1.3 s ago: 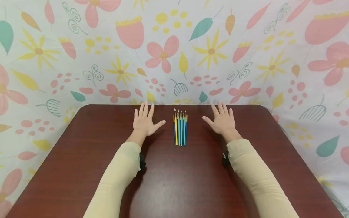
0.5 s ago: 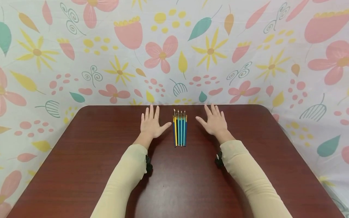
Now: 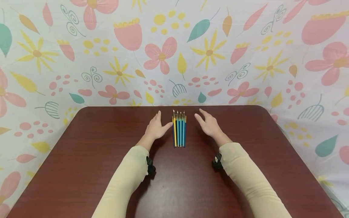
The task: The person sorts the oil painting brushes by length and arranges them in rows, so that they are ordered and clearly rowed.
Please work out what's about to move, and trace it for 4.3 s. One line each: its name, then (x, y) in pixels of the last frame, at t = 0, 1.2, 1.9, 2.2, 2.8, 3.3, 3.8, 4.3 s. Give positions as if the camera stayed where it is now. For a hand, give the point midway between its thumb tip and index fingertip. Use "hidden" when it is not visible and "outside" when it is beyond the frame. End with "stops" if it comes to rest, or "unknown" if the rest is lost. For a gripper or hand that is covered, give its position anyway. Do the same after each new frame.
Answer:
short dark blue paintbrush: (186, 131) (186, 131) (186, 131) (184, 132) (186, 132) (194, 128) (201, 123) (208, 121)
left hand: (171, 116) (179, 127) stops
right hand: (203, 112) (197, 121) (192, 124) (189, 126) (191, 125) (199, 121) (207, 118) (214, 115)

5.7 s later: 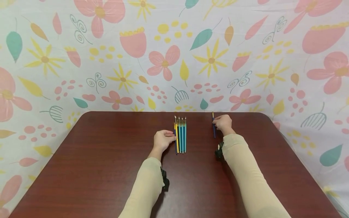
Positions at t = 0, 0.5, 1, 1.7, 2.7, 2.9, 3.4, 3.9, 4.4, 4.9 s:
right hand: (220, 121) (221, 120) (221, 119) (218, 117) (203, 124) (201, 125) (197, 127) (195, 127) (192, 127) (190, 128)

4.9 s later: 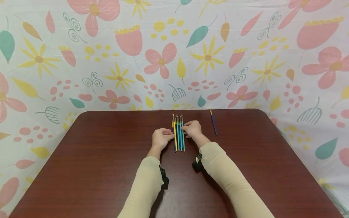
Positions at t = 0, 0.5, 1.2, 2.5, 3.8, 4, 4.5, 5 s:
long mint green paintbrush: (183, 133) (184, 133) (185, 133) (197, 137) (216, 147) (218, 150) (222, 153) (222, 157)
right hand: (187, 126) (188, 126) (190, 125) (203, 128) (220, 136) (221, 137) (225, 141) (226, 146)

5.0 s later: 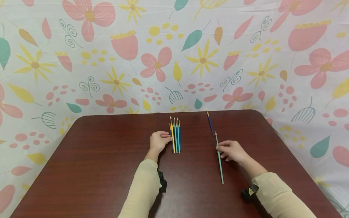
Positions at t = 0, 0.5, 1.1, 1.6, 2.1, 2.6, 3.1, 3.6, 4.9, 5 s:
long mint green paintbrush: (219, 157) (220, 160) (220, 161) (221, 161) (221, 162) (222, 162) (216, 144) stops
right hand: (223, 146) (222, 149) (222, 150) (223, 151) (223, 151) (223, 151) (222, 144) (216, 137) (197, 129) (195, 129)

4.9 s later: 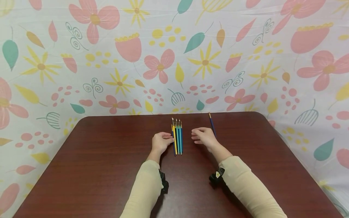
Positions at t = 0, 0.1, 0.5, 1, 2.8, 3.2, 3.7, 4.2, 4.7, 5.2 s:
short blue paintbrush: (182, 137) (182, 137) (182, 137) (182, 137) (181, 137) (181, 137) (184, 136) (187, 133) (192, 132) (197, 128)
right hand: (199, 130) (197, 130) (193, 130) (191, 129) (186, 134) (186, 133) (189, 132) (192, 129) (197, 127) (202, 124)

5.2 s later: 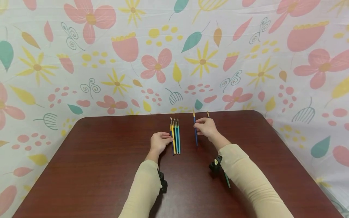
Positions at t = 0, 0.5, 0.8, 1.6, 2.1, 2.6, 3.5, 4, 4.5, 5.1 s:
short blue paintbrush: (195, 128) (201, 124) (205, 123) (214, 121) (216, 123) (215, 124) stops
right hand: (200, 123) (207, 120) (210, 119) (220, 117) (221, 119) (220, 120) stops

